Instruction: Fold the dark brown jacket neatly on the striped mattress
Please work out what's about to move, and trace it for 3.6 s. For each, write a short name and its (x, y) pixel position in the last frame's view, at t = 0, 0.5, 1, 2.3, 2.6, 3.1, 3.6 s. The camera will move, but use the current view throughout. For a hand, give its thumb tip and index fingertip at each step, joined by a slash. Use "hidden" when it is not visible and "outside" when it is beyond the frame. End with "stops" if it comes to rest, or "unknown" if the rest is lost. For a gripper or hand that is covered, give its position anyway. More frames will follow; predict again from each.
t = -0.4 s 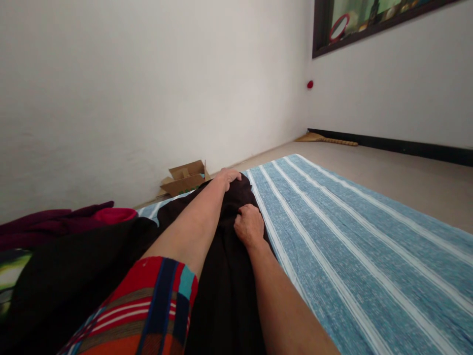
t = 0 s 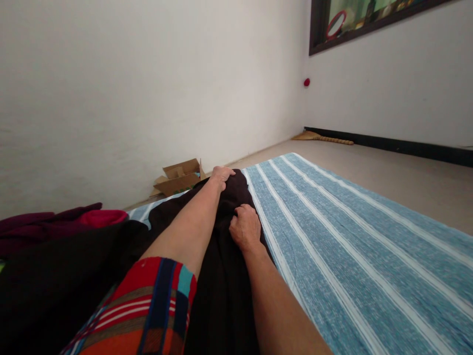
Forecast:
dark brown jacket: (222, 264) (224, 264) (219, 264) (217, 275) (204, 276) (203, 283) (195, 288)
left hand: (239, 172)/(235, 171) (235, 171)/(235, 172) (237, 176)/(240, 174) (240, 188)/(239, 187) (211, 210)/(209, 210) (164, 252)/(170, 249) (169, 237)/(176, 240)

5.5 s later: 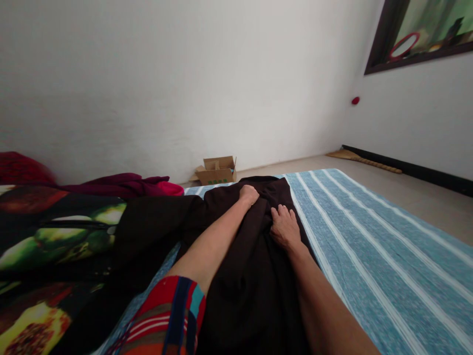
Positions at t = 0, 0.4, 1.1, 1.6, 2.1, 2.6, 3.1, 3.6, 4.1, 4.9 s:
dark brown jacket: (248, 264) (248, 264) (245, 260) (242, 265) (242, 265) (240, 268) (237, 266) (237, 267) (241, 265) (246, 262)
left hand: (266, 196)/(265, 192) (264, 194)/(260, 199) (224, 306)/(223, 275) (203, 231)/(207, 226) (179, 257)/(181, 257) (192, 312)/(211, 276) unknown

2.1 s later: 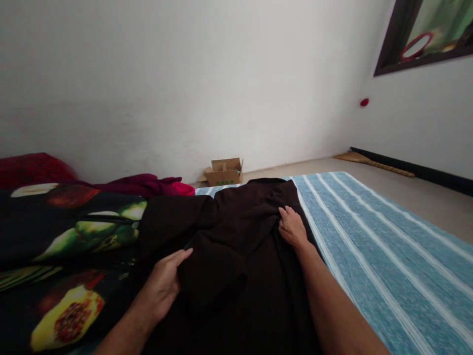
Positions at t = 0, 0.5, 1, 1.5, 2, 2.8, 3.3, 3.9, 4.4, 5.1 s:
dark brown jacket: (251, 261) (250, 264) (246, 263) (246, 264) (250, 262) (254, 259) (256, 259) (254, 259) (254, 262) (247, 285)
left hand: (195, 251)/(196, 251) (207, 300)/(224, 269) unknown
right hand: (283, 220)/(279, 210) (283, 220)/(279, 212) (283, 219)/(280, 211) (279, 216)/(280, 208) (277, 218)/(280, 208) (276, 217)/(279, 209) (275, 217)/(278, 207) (276, 217)/(278, 210) (277, 218)/(280, 209) (283, 236)/(272, 216)

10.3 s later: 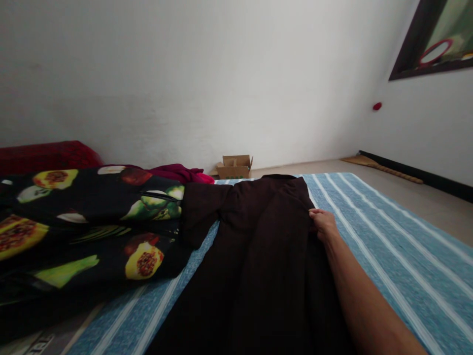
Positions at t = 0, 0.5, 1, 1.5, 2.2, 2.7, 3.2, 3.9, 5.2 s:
dark brown jacket: (262, 256) (261, 255) (263, 250) (276, 248) (276, 244) (275, 243) stops
right hand: (309, 215)/(308, 212) (308, 215)/(306, 212) (306, 212)/(303, 215) (306, 212)/(304, 214) (305, 214)/(306, 212) (307, 216)/(308, 212) (308, 216)/(308, 213) (304, 207)/(301, 209) (304, 207)/(301, 207)

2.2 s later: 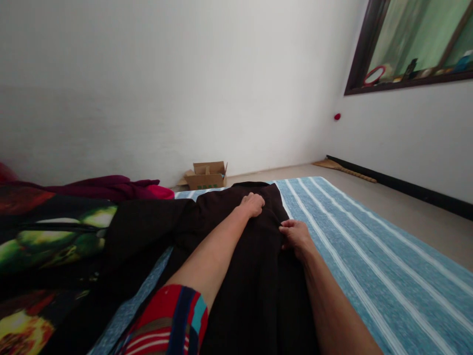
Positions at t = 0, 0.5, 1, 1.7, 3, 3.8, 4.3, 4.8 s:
left hand: (258, 208)/(262, 210) (265, 207)/(276, 207) (265, 210)/(275, 211) (262, 208)/(273, 209) (262, 210)/(272, 212) (259, 206)/(261, 201) (265, 200)/(260, 198) (270, 202)/(268, 199)
right hand: (279, 229)/(280, 228) (281, 232)/(281, 227) (282, 232)/(282, 229) (278, 221)/(274, 224) (278, 222)/(274, 222) stops

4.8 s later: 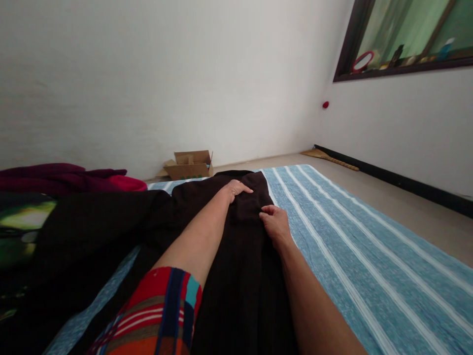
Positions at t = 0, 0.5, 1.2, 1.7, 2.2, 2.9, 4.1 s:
dark brown jacket: (233, 258) (231, 259) (220, 262) (206, 289) (183, 331) outside outside
left hand: (255, 192)/(253, 189) (250, 193)/(245, 188) (233, 203)/(223, 206) (177, 336)/(181, 301) outside outside outside
right hand: (261, 215)/(257, 212) (261, 215)/(257, 212) (261, 215)/(257, 212) (260, 218)/(259, 213) (261, 248)/(264, 227) (263, 339)/(269, 296) (263, 338)/(268, 295)

